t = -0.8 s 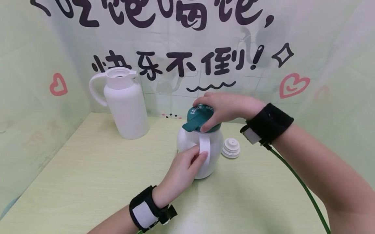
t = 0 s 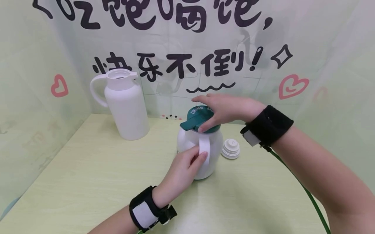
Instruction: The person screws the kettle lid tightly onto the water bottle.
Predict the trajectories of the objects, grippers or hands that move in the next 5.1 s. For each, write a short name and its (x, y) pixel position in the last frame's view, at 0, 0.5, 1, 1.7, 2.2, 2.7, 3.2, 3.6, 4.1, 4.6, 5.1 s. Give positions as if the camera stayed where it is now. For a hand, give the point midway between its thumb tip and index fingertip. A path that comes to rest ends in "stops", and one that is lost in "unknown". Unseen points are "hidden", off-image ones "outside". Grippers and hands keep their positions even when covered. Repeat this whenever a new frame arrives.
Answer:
right hand: (190, 116) (195, 123) (195, 122) (192, 121) (191, 121) (191, 120) (191, 117) (190, 118) (193, 122) stops

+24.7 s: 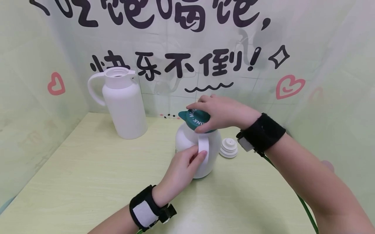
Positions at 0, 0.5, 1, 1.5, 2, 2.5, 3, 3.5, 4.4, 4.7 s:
right hand: (186, 120) (194, 122) (194, 122) (194, 122) (193, 123) (192, 122) (191, 121) (190, 121) (188, 119) (191, 124)

